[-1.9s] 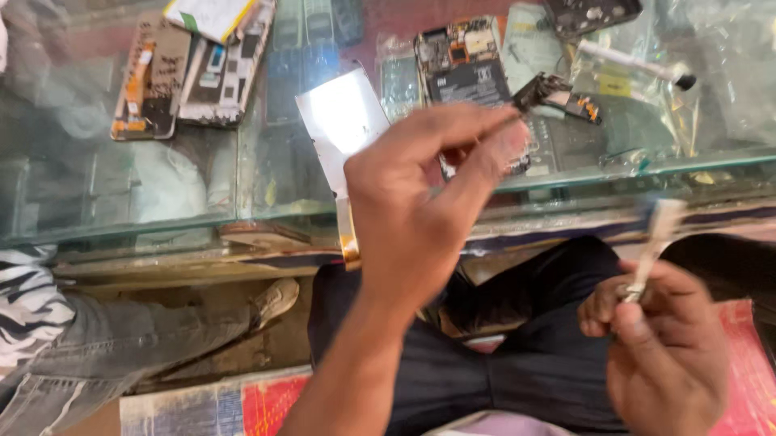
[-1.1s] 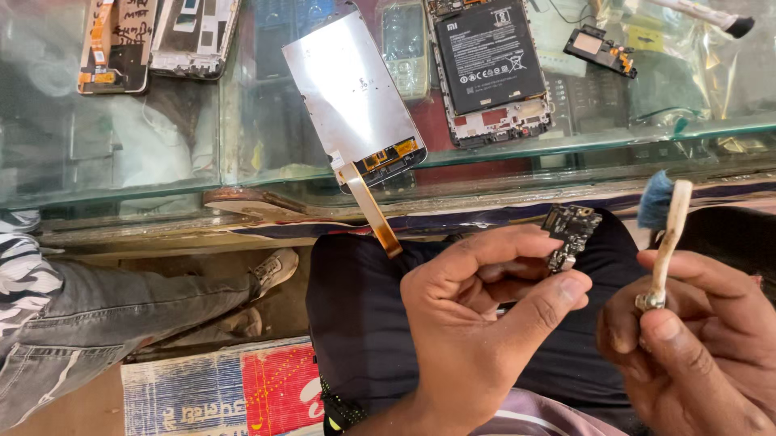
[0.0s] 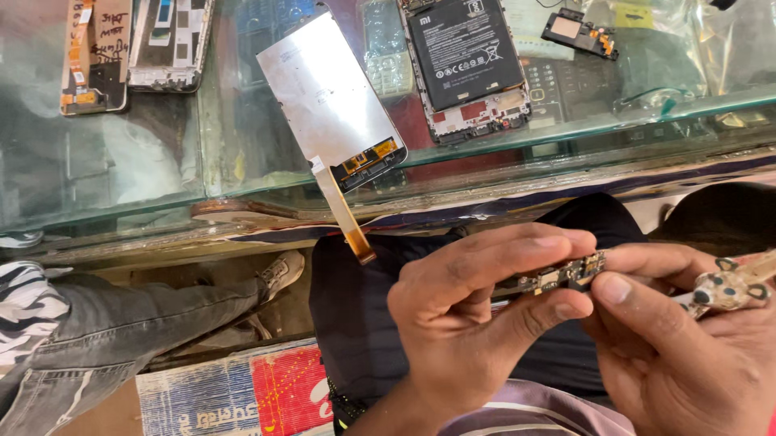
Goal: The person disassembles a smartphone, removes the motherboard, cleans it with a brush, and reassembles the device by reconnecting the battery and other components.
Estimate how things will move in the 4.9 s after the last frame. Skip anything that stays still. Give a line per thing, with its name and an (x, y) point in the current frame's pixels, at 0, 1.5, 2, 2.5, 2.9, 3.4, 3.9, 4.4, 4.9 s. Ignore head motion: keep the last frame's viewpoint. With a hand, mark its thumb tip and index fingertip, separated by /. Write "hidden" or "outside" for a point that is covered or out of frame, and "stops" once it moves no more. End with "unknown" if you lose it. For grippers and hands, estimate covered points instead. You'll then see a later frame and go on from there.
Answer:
small black circuit board: (555, 277) (534, 294) (520, 289) (529, 294) (523, 303) (533, 297) (537, 310) (547, 314) (533, 288)
cream toothbrush with blue bristles: (737, 283) (596, 340) (606, 320) (648, 322) (592, 351) (633, 330) (592, 321) (597, 328) (604, 300)
left hand: (578, 310)/(554, 252) (549, 323)/(524, 279) (529, 315)/(510, 271) (538, 327)/(514, 277) (543, 330)/(520, 287) (540, 336)/(519, 270) (538, 319)/(532, 270) (535, 317)/(537, 282) (527, 286)/(539, 249)
right hand: (624, 286)/(617, 268) (617, 359)/(629, 321) (620, 353)/(629, 317) (613, 361)/(625, 321) (603, 381)/(610, 340) (615, 368)/(617, 329) (619, 363)/(619, 321) (607, 361)/(611, 322) (632, 348)/(640, 310)

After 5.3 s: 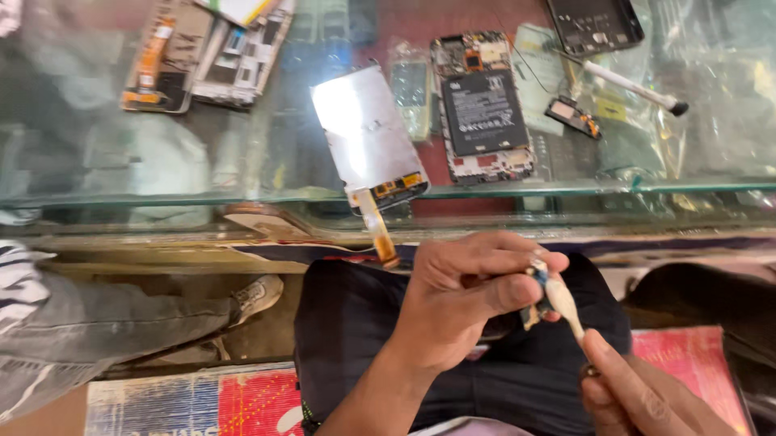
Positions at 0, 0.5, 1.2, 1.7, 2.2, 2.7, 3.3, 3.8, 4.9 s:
small black circuit board: (533, 298) (562, 312) (554, 316) (548, 301) (569, 328) (553, 322) (541, 312) (491, 269) (551, 327)
cream toothbrush with blue bristles: (577, 329) (584, 304) (567, 290) (562, 305) (577, 295) (570, 300) (564, 316) (594, 314) (561, 295)
left hand: (533, 291)/(545, 278) (549, 297)/(563, 290) (551, 297)/(565, 286) (542, 298)/(553, 279) (566, 315)/(580, 297) (542, 314)/(558, 286) (535, 312)/(547, 293) (473, 268)/(500, 238) (538, 307)/(548, 282)
right hand: (595, 369)/(607, 334) (588, 351)/(604, 318) (575, 344)/(590, 312) (570, 346)/(583, 309) (579, 342)/(597, 312) (577, 340)/(594, 303) (569, 352)/(580, 315) (594, 324)/(605, 370) (578, 360)/(574, 313)

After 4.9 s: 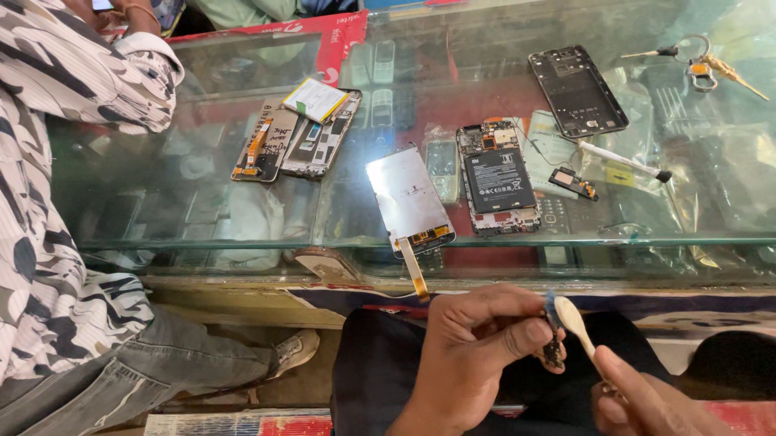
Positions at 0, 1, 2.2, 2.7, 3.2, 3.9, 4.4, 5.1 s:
small black circuit board: (553, 342) (521, 312) (581, 373) (541, 325) (532, 307) (533, 298) (531, 286) (528, 272)
cream toothbrush with blue bristles: (590, 351) (631, 400) (667, 346) (720, 394) (647, 383) (656, 371) (693, 363) (602, 340)
left hand: (540, 324)/(548, 306) (503, 304)/(524, 293) (573, 362)/(573, 345) (520, 315)/(536, 324) (502, 301)/(518, 316) (505, 305)/(520, 309) (556, 413)/(577, 403) (522, 288)/(505, 242)
right hand: (617, 422)/(605, 369) outside/(647, 392) (616, 389)/(617, 369) (676, 411)/(639, 373) (668, 420)/(633, 365) (642, 391)/(635, 345) (708, 412)/(689, 369) (615, 384)/(622, 337)

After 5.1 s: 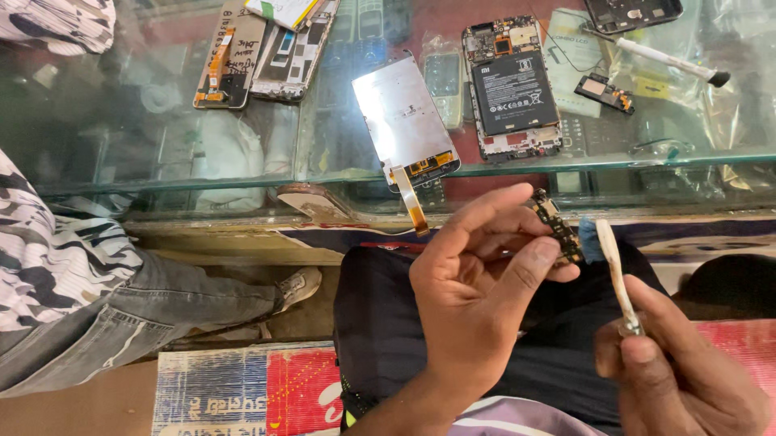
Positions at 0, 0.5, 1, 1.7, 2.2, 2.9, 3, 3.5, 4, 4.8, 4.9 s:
small black circuit board: (555, 228) (555, 238) (574, 245) (561, 268) (534, 248) (544, 247) (543, 245) (539, 252) (550, 238) stops
cream toothbrush with blue bristles: (622, 296) (620, 297) (715, 268) (632, 241) (611, 295) (627, 301) (624, 301) (607, 291) (650, 304) (593, 287) (591, 286)
left hand: (546, 248)/(527, 190) (557, 271)/(531, 205) (559, 281)/(527, 210) (559, 281)/(559, 245) (531, 261)/(527, 235) (530, 260)/(523, 235) (533, 259)/(526, 234) (539, 265)/(534, 241) (530, 252)/(522, 249) (530, 262)/(510, 232) (532, 264)/(511, 231)
right hand: (634, 343)/(645, 291) (639, 344)/(648, 296) (703, 316)/(697, 266) (614, 288)/(628, 240) (619, 329)/(637, 302) (628, 325)/(650, 296) (619, 334)/(641, 300) (611, 333)/(630, 299) (655, 346)/(671, 303) (599, 319)/(621, 289) (605, 319)/(626, 287)

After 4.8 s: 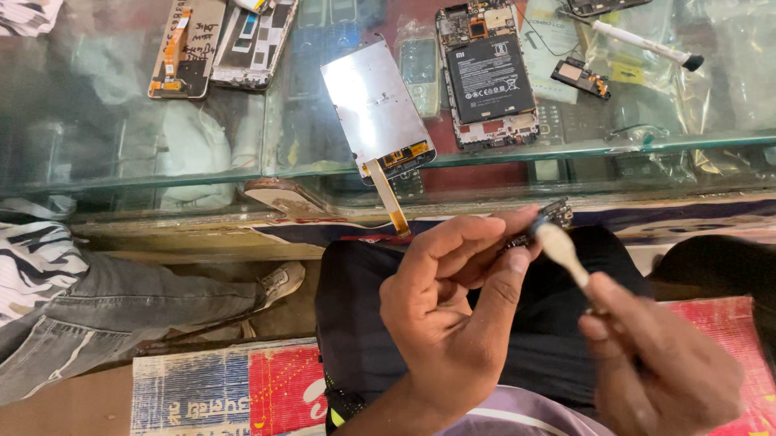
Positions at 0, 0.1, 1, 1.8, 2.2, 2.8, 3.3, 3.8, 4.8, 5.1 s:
small black circuit board: (541, 225) (542, 227) (530, 243) (526, 220) (526, 231) (521, 237) (534, 233) (490, 246) (506, 189) (497, 140)
cream toothbrush with blue bristles: (581, 277) (579, 277) (603, 280) (570, 288) (588, 248) (578, 260) (647, 245) (711, 105) (589, 28) (589, 28)
left hand: (520, 255)/(499, 225) (522, 258)/(500, 224) (519, 261)/(488, 223) (516, 252)/(493, 200) (521, 257)/(477, 205) (521, 257)/(472, 207) (528, 261)/(483, 211) (473, 243)/(473, 233) (489, 202)/(492, 185) (491, 151)/(489, 138)
right hand: (587, 309)/(610, 279) (593, 309)/(614, 277) (605, 312)/(634, 278) (580, 318)/(600, 279) (584, 298)/(603, 260) (600, 293)/(614, 251) (651, 279)/(664, 239) (713, 147)/(728, 117) (629, 190)/(638, 179) (568, 158)/(583, 139)

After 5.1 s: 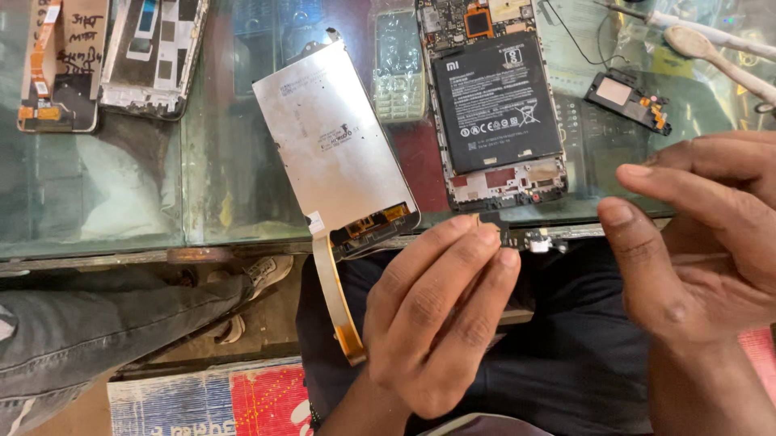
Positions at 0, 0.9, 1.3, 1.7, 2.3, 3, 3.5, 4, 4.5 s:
small black circuit board: (521, 239) (514, 204) (514, 208) (512, 210) (510, 208) (511, 210) (517, 211) (520, 213) (514, 212)
left hand: (511, 248)/(511, 243) (484, 235)/(497, 207) (499, 231)/(488, 187) (485, 231)/(487, 184) (478, 244)/(493, 210) (489, 231)/(493, 224) (500, 237)/(507, 210) (489, 231)/(504, 212) (482, 234)/(495, 220)
right hand: (614, 208)/(643, 191) (545, 228)/(561, 182) (544, 233)/(562, 189) (546, 236)/(549, 193) (547, 231)/(548, 192) (541, 229)/(549, 198) stops

